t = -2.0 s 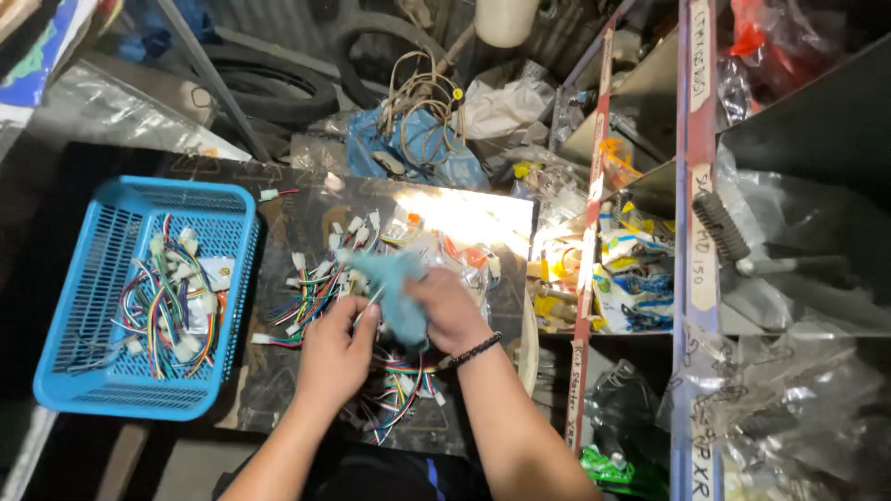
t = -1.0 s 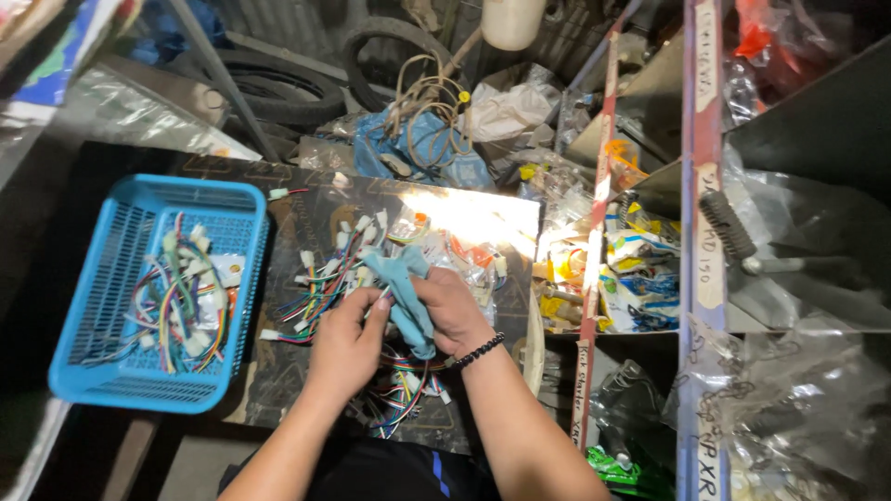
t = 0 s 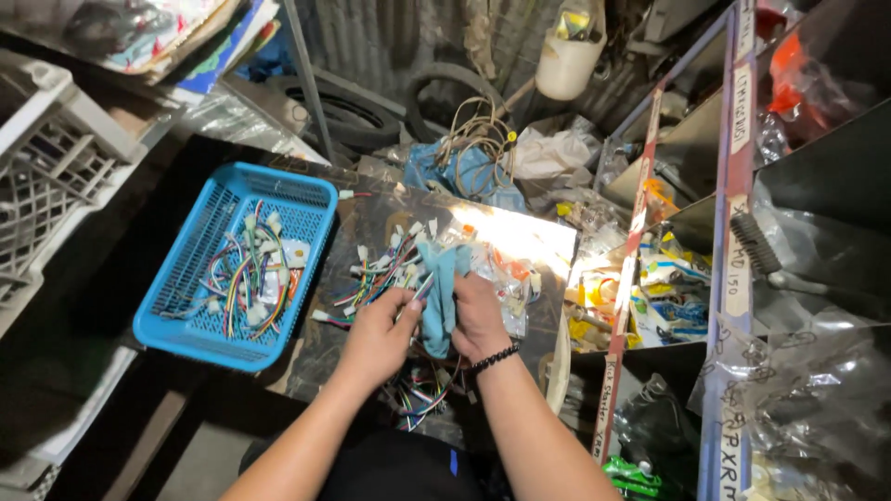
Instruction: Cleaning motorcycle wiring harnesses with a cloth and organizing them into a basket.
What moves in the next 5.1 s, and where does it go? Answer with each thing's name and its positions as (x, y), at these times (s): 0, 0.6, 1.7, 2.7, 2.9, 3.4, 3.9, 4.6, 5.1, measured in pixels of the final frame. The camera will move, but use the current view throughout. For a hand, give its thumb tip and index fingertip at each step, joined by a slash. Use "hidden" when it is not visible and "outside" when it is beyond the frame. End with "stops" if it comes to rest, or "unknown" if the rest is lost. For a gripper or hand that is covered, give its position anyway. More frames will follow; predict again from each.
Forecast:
light blue cleaning cloth: (441, 292) (451, 292) (465, 284) (441, 288) (448, 286) (467, 280) (455, 286) stops
multicolored wiring harness with white connectors: (416, 298) (428, 295) (437, 286) (428, 291) (431, 288) stops
left hand: (415, 309)/(424, 311) (426, 304)/(435, 309) (433, 296)/(441, 302) (431, 295)/(435, 300) (431, 294)/(439, 301) (436, 296)/(444, 306) (450, 300)/(451, 304) (444, 307)/(438, 305) (444, 302)/(438, 300)
right hand: (439, 275)/(437, 276) (448, 273)/(451, 278) (465, 267)/(463, 273) (438, 283)/(441, 285) (447, 275)/(449, 277) (469, 262)/(466, 266) (464, 255)/(457, 273) (463, 263)/(454, 275) (463, 266)/(456, 276)

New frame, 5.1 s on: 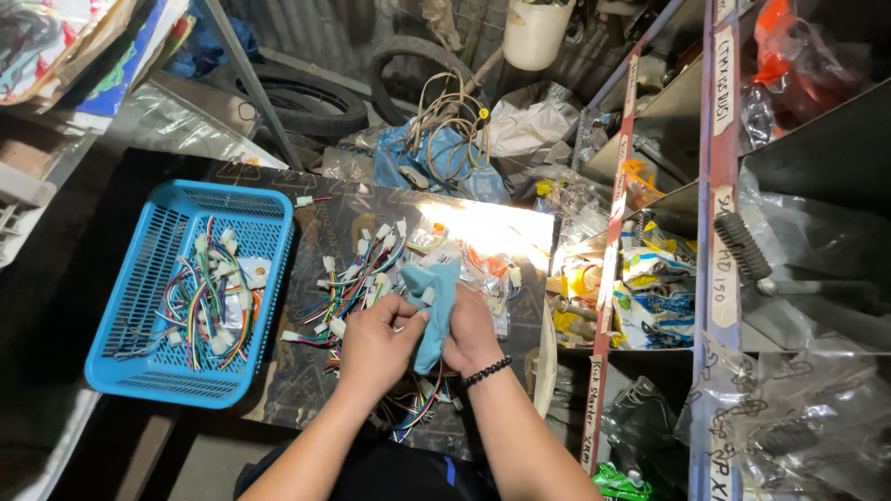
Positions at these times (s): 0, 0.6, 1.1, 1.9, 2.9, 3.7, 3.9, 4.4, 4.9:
light blue cleaning cloth: (434, 306) (426, 319) (416, 331) (423, 307) (421, 298) (421, 292) (423, 296) (428, 302) (426, 303)
multicolored wiring harness with white connectors: (415, 312) (386, 293) (356, 295) (385, 298) (389, 311) (391, 318) (397, 319) (400, 320) (399, 332)
left hand: (423, 322)/(417, 319) (380, 281)/(389, 281) (311, 271)/(329, 266) (410, 306)/(402, 301) (412, 306)/(412, 323) (418, 319)/(416, 330) (420, 319)/(420, 329) (412, 308)/(416, 317) (407, 308)/(411, 322)
right hand: (442, 280)/(435, 291) (408, 296)/(407, 306) (411, 291)/(413, 312) (424, 282)/(414, 292) (417, 282)/(414, 290) (419, 283)/(415, 301) (430, 277)/(419, 299) (429, 278)/(424, 301) (427, 287)/(413, 307)

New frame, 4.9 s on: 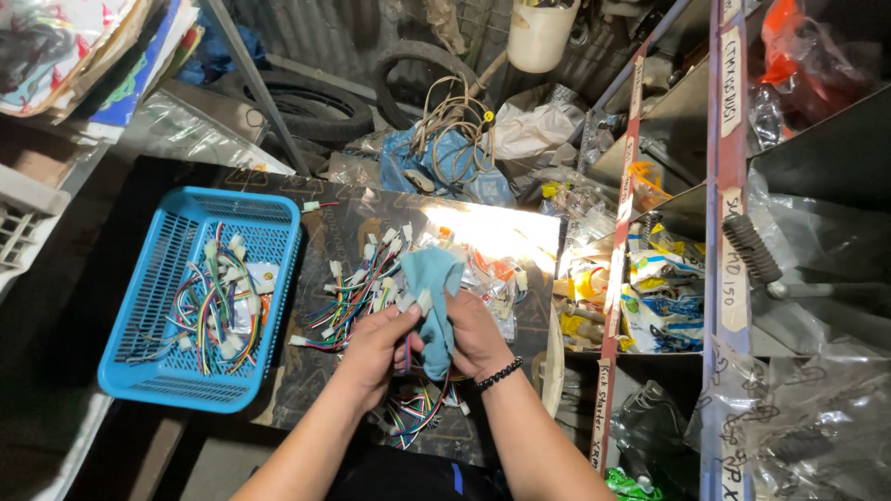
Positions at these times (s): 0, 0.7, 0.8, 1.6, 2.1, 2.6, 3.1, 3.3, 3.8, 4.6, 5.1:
light blue cleaning cloth: (434, 302) (423, 317) (423, 316) (422, 321) (420, 321) (422, 326) (422, 323) (422, 321) (429, 326) (420, 302) (426, 303)
multicolored wiring harness with white connectors: (408, 331) (404, 338) (403, 337) (400, 350) (399, 347) (402, 346) (404, 342) (405, 346) (404, 332) (401, 325) (412, 338)
left hand: (415, 308)/(419, 322) (415, 325)/(422, 325) (406, 319)/(418, 323) (410, 333)/(417, 336) (404, 325)/(412, 333) (405, 322)/(414, 332) (407, 322)/(415, 332) (413, 326)/(417, 342) (413, 329)/(419, 338) (414, 332)/(411, 331) (404, 311)/(420, 317)
right hand: (435, 286)/(422, 307) (422, 301)/(409, 306) (422, 301)/(411, 305) (417, 308)/(411, 314) (419, 305)/(408, 308) (423, 303)/(414, 310) (422, 300)/(415, 314) (418, 304)/(411, 317) (428, 298)/(417, 317) (419, 300)/(411, 304) (420, 290)/(418, 297)

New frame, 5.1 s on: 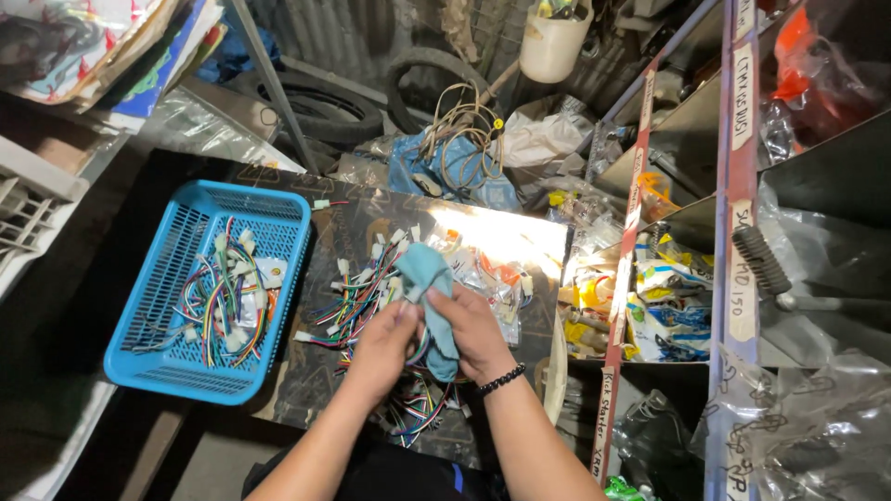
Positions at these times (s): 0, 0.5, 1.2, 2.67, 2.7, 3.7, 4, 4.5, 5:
left hand: (411, 311)/(425, 318) (406, 306)/(427, 315) (418, 309)/(435, 328) (421, 316)/(432, 338) (419, 314)/(432, 335) (418, 323)/(416, 339) (424, 316)/(428, 328) (416, 333)/(423, 350) (414, 327)/(417, 350)
right hand: (428, 291)/(426, 298) (453, 285)/(440, 296) (453, 286)/(444, 295) (441, 295)/(436, 297) (439, 298)/(437, 294) (431, 328)/(436, 321) (436, 320)/(433, 321) (426, 322)/(429, 331) (431, 329)/(431, 318)

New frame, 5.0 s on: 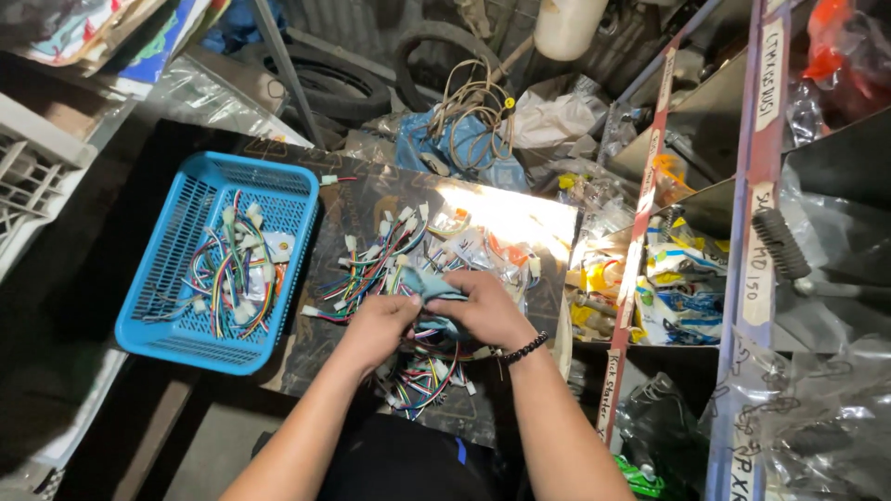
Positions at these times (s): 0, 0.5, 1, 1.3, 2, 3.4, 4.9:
light blue cleaning cloth: (433, 296) (429, 310) (429, 315) (430, 313) (428, 302) (433, 290) (443, 323)
left hand: (416, 308)/(419, 331) (415, 317)/(413, 330) (423, 323)/(420, 343) (422, 317)/(423, 337) (414, 305)/(415, 329) (412, 293)/(417, 317) (384, 315)/(384, 296)

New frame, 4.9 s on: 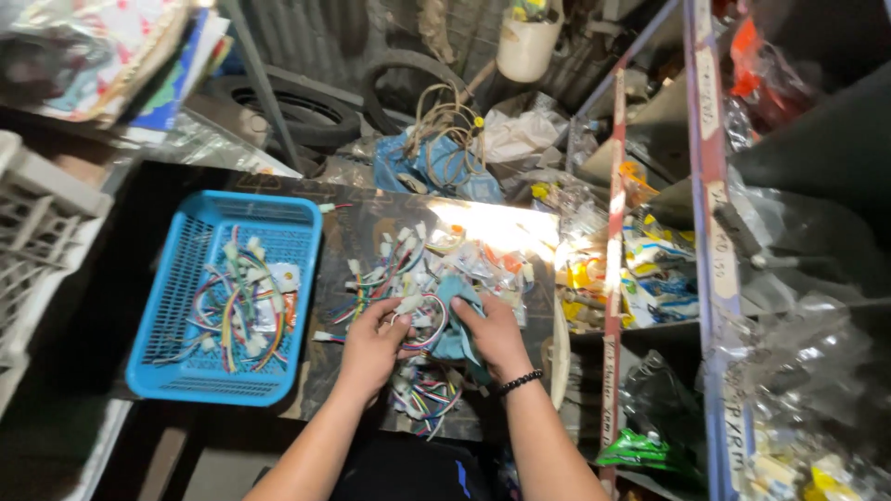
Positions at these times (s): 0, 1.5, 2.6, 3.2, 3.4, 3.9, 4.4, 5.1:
light blue cleaning cloth: (457, 323) (296, 311) (427, 328) (416, 326) (417, 330) (418, 323) (428, 330) (439, 318)
multicolored wiring harness with white connectors: (423, 320) (272, 313) (220, 298) stops
left hand: (403, 320)/(398, 304) (259, 315)/(250, 310) (409, 318)/(401, 312) (409, 310)/(403, 306) (403, 308)/(405, 314) (403, 301)/(398, 307) (404, 302)/(400, 305) (395, 307)/(392, 307)
right hand: (451, 305)/(455, 304) (299, 284)/(303, 296) (431, 312)/(429, 316) (417, 304)/(413, 313) (417, 311)/(414, 320) (421, 302)/(417, 306) (441, 299)/(445, 304) (467, 282)/(468, 284)

